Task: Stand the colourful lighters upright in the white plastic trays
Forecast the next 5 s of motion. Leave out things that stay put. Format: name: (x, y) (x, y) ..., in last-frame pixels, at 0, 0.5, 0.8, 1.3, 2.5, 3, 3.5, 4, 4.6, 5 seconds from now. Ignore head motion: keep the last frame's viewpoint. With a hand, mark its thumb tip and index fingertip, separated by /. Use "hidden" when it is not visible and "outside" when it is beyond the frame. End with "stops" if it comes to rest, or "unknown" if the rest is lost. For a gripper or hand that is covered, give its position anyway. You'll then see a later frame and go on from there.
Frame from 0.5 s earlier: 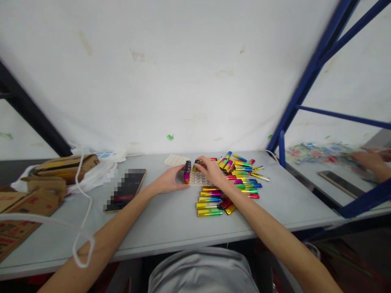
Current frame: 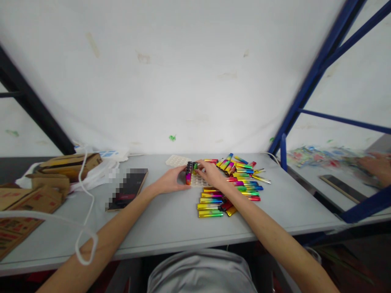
red and gold lighter: hidden (208, 164) (207, 165) (208, 163) (209, 166) (208, 167) (201, 166) (201, 171) (195, 172) (196, 171)
right hand: (197, 171)/(193, 165) (214, 162)/(211, 160) (211, 167)/(209, 163) (212, 164)/(211, 164) (206, 156)/(209, 170) (206, 157)/(208, 171) (200, 160)/(198, 169) (198, 167)/(198, 168) (196, 169)/(196, 169) (195, 170)/(196, 168)

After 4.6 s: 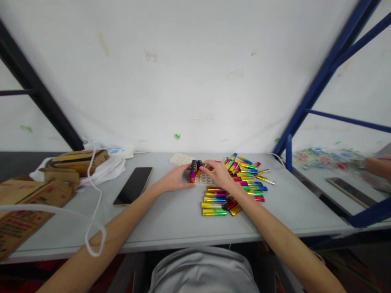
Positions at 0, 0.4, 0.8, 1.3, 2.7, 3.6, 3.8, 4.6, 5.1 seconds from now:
magenta and gold lighter: (215, 171) (215, 171) (215, 171) (215, 170) (212, 167) (207, 168) (203, 171) (199, 172) (199, 172)
right hand: (200, 168)/(200, 168) (199, 168)/(200, 167) (208, 161)/(210, 164) (217, 173)/(219, 172) (204, 164)/(211, 172) (203, 165)/(208, 172) (201, 167)/(208, 173) (212, 162)/(211, 162) (216, 165)/(213, 164)

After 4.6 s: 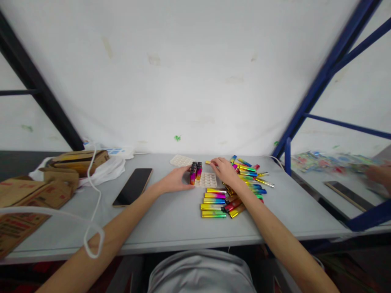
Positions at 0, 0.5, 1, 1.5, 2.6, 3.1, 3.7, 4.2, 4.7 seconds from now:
red and gold lighter: (210, 163) (211, 165) (214, 162) (211, 165) (206, 170) (200, 176) stops
right hand: (211, 164)/(211, 164) (215, 167)/(213, 166) (217, 154)/(215, 157) (206, 161)/(208, 170) (202, 167)/(208, 174) (198, 174)/(203, 179) (197, 177)/(205, 180) (212, 184)/(213, 184) (221, 190)/(220, 189)

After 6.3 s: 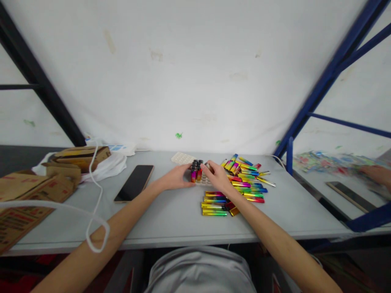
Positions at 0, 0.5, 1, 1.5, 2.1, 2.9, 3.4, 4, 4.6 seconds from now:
silver and gold lighter: (207, 168) (202, 177) (199, 177) stops
blue and gold lighter: (233, 160) (233, 160) (233, 160) (234, 157) (235, 155) (230, 155) (232, 152) (215, 159) (216, 164)
right hand: (202, 166)/(208, 174) (199, 172)/(204, 178) (198, 176)/(203, 176) (227, 159)/(227, 156) (232, 157)/(236, 156) (230, 158)/(230, 159) (230, 148)/(232, 149) (208, 158)/(212, 167) (210, 162)/(214, 171)

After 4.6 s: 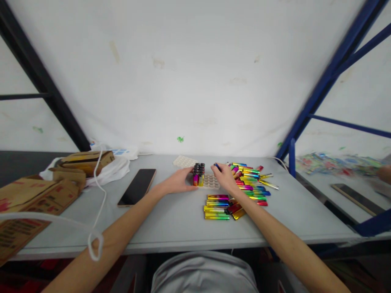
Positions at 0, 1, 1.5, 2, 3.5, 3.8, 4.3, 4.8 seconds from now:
blue and gold lighter: (218, 167) (207, 170) (207, 170) (207, 170) (207, 170) (207, 170) hidden hidden
magenta and gold lighter: (218, 197) (218, 197) (218, 197) (223, 180) (217, 167) (213, 170) (207, 174) (206, 173)
right hand: (212, 165)/(216, 174) (208, 174)/(208, 175) (220, 190)/(220, 190) (223, 175)/(222, 175) (212, 166)/(214, 171) (210, 168)/(214, 174) (207, 172)/(210, 174) (220, 198)/(220, 195)

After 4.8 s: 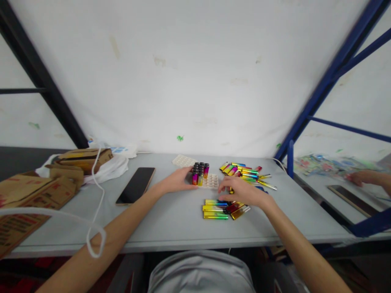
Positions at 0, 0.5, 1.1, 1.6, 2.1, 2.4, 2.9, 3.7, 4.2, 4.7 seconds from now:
blue and gold lighter: (216, 202) (212, 192) (213, 165) (214, 169) (219, 171) (216, 169) (206, 177) stops
right hand: (219, 198)/(219, 195) (219, 191)/(217, 188) (212, 160)/(210, 162) (209, 164)/(210, 173) (211, 169)/(217, 177) (209, 167)/(214, 175) (206, 172)/(211, 179) (206, 174)/(210, 177) (222, 165)/(222, 168) (227, 169)/(232, 165)

